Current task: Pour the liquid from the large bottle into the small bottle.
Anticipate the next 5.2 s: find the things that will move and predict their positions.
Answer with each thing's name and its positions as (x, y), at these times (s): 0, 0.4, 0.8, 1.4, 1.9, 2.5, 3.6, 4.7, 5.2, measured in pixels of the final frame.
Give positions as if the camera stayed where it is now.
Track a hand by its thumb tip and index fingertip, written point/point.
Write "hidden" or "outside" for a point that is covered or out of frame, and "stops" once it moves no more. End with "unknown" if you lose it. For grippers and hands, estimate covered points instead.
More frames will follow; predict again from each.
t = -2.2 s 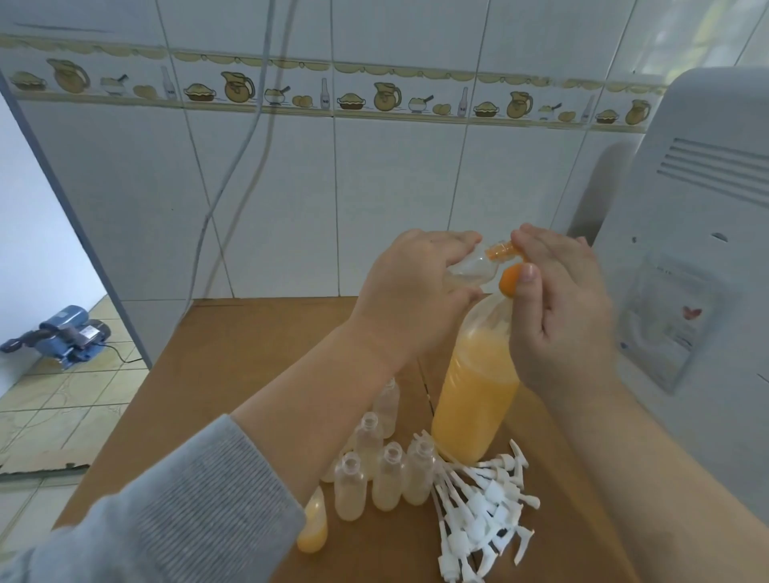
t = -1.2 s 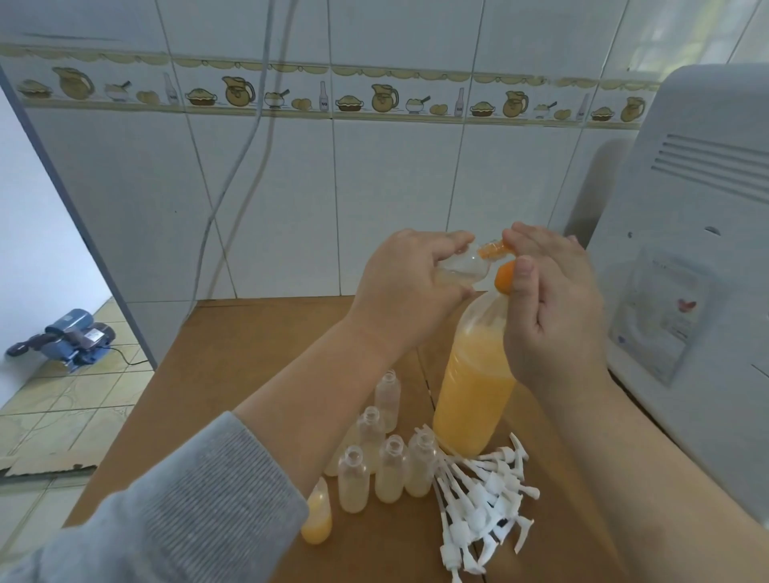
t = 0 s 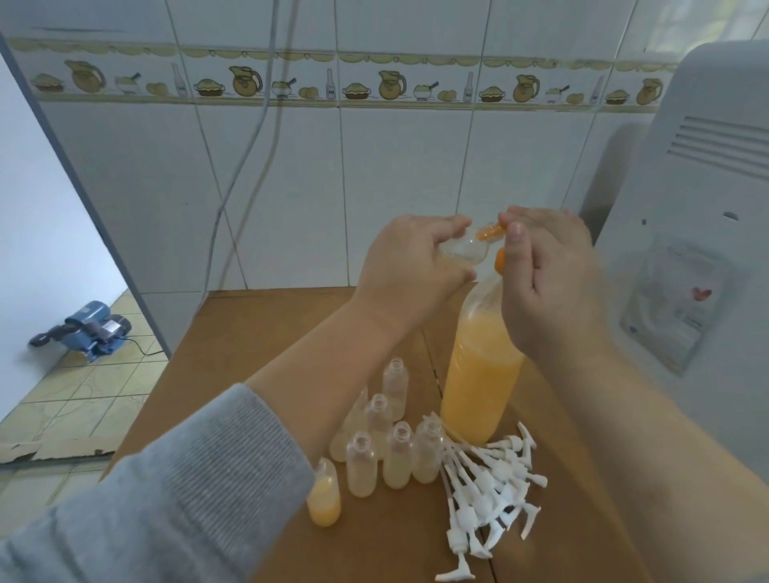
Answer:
small clear plastic bottle: (454, 251) (455, 262) (434, 282) (213, 431) (265, 482) (295, 483) stops
small clear plastic bottle: hidden hidden hidden (283, 427) (283, 427) (286, 418) (433, 251) (455, 249) (459, 247)
left hand: (476, 267)/(470, 213) (476, 273)/(469, 220) (464, 271)/(455, 234) (276, 413)/(260, 360) (286, 486)/(281, 442) (289, 442)/(282, 405) (439, 270)/(430, 227) (459, 261)/(459, 214) (463, 259)/(464, 210)
right hand: (525, 223)/(501, 220) (519, 241)/(505, 224) (537, 202)/(514, 227) (519, 231)/(520, 200) (515, 239)/(524, 201) (510, 240)/(522, 199) (505, 247)/(519, 198) (534, 265)/(514, 220) (538, 274)/(518, 208)

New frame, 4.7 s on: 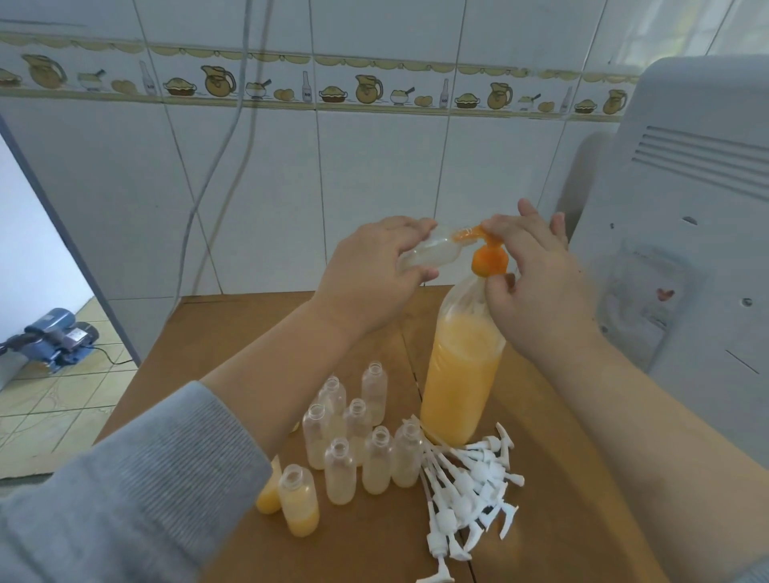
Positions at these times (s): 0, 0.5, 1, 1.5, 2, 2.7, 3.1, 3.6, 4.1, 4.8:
left hand: (435, 264)/(434, 218) (439, 262)/(439, 214) (435, 267)/(435, 215) (438, 263)/(437, 211) (435, 259)/(437, 208) (436, 273)/(435, 223) (440, 279)/(437, 225) (441, 279)/(438, 225) (440, 279)/(434, 226) (434, 261)/(435, 207)
right hand: (508, 268)/(487, 223) (511, 277)/(491, 212) (472, 253)/(482, 212) (483, 237)/(484, 211) (482, 237)/(485, 209) (480, 252)/(482, 225) (491, 257)/(488, 224) (486, 256)/(486, 227) (475, 254)/(480, 226) (477, 232)/(486, 205)

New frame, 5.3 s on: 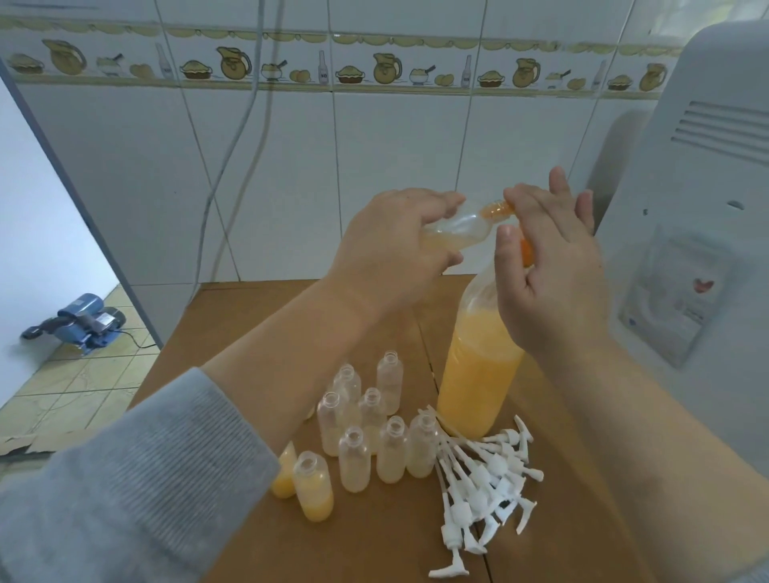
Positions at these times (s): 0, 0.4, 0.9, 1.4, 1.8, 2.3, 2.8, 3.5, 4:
small clear plastic bottle: (457, 232) (452, 237) (449, 237) (451, 239) (455, 245) (451, 247) (407, 255) (244, 427) (265, 430)
left hand: (461, 248)/(461, 189) (458, 251)/(457, 193) (455, 252)/(455, 193) (457, 255)/(456, 196) (459, 262)/(461, 205) (458, 264)/(456, 205) (429, 259)/(416, 219) (248, 435)/(247, 398) (232, 435)/(249, 383)
right hand: (511, 221)/(514, 189) (507, 221)/(507, 194) (511, 216)/(504, 190) (514, 223)/(508, 193) (509, 235)/(506, 205) (503, 234)/(501, 204) (520, 204)/(510, 180) (503, 211)/(522, 176) (505, 211)/(525, 175)

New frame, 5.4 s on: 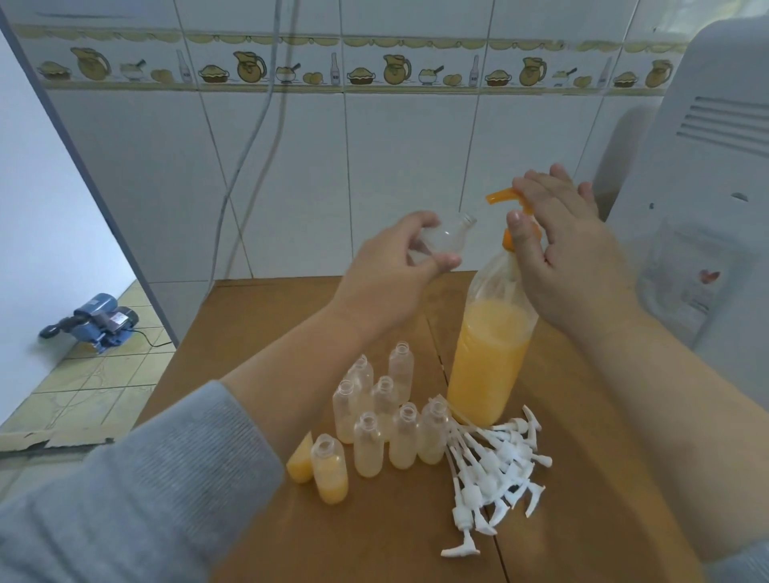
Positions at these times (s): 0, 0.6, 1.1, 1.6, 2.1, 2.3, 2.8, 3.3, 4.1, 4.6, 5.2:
small clear plastic bottle: (437, 240) (475, 217) (468, 214) (465, 216) (470, 218) (470, 234) (465, 233) (471, 232) (473, 217) stops
left hand: (457, 249)/(442, 215) (483, 222)/(481, 173) (474, 222)/(476, 170) (475, 224)/(476, 171) (481, 227)/(477, 176) (478, 244)/(476, 199) (472, 243)/(470, 194) (476, 246)/(477, 194) (481, 229)/(481, 180) stops
right hand: (518, 208)/(520, 178) (527, 208)/(526, 182) (522, 203)/(519, 176) (524, 201)/(520, 177) (530, 195)/(523, 179) (524, 219)/(519, 200) (510, 223)/(514, 195) (520, 224)/(524, 197) (535, 202)/(525, 183) (530, 206)/(523, 186) (531, 210)/(527, 185)

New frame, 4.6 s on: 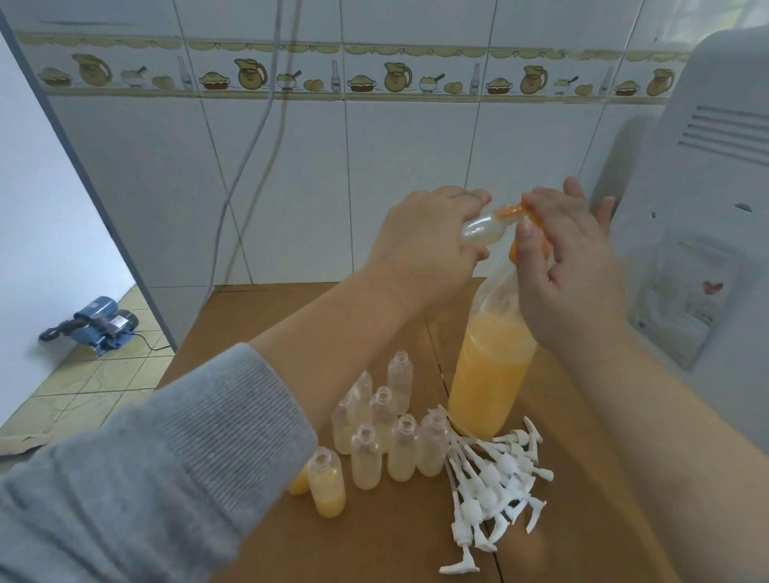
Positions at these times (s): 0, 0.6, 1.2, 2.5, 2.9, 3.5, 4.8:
small clear plastic bottle: (476, 232) (476, 233) (477, 241) (342, 264) (281, 370) (276, 390) hidden
small clear plastic bottle: hidden hidden hidden (346, 365) (346, 365) (346, 365) (406, 261)
left hand: (484, 245)/(485, 191) (485, 245)/(486, 191) (483, 254)/(486, 203) (368, 255)/(354, 218) (288, 369)/(278, 354) (313, 363)/(303, 326) (409, 228)/(405, 217)

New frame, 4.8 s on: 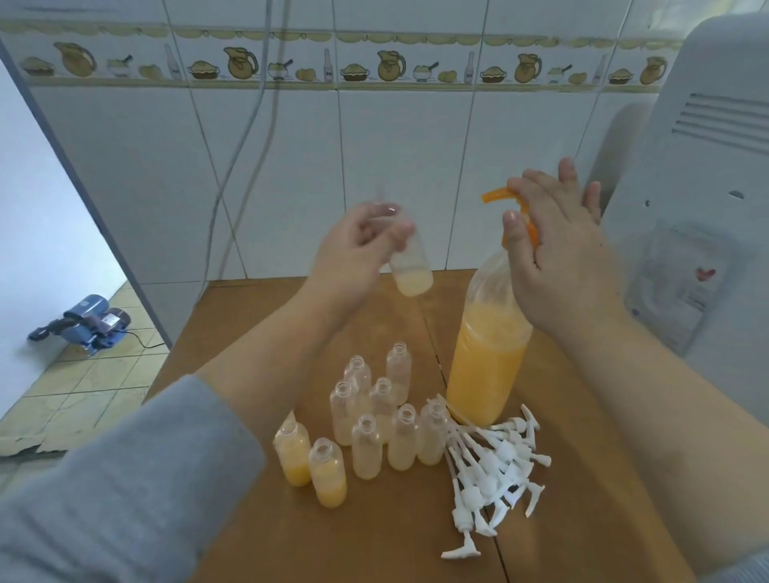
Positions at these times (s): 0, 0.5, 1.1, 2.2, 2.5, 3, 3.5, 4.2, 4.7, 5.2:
small clear plastic bottle: (405, 250) (464, 222) (467, 223) (470, 224) (474, 227) (470, 223) (470, 218) (469, 230) (476, 227) (470, 223)
left hand: (407, 218)/(403, 207) (472, 230)/(465, 198) (477, 231)/(472, 197) (485, 229)/(476, 195) (491, 232)/(485, 198) (487, 231)/(482, 193) (489, 227)/(480, 188) (487, 236)/(478, 196) (489, 234)/(481, 191) (485, 229)/(477, 189)
right hand: (515, 207)/(512, 178) (514, 212)/(515, 177) (519, 211)/(512, 187) (532, 201)/(514, 190) (530, 214)/(525, 192) (537, 209)/(523, 189) (536, 199)/(521, 184) (522, 216)/(516, 194) (526, 213)/(520, 194) (526, 201)/(514, 190)

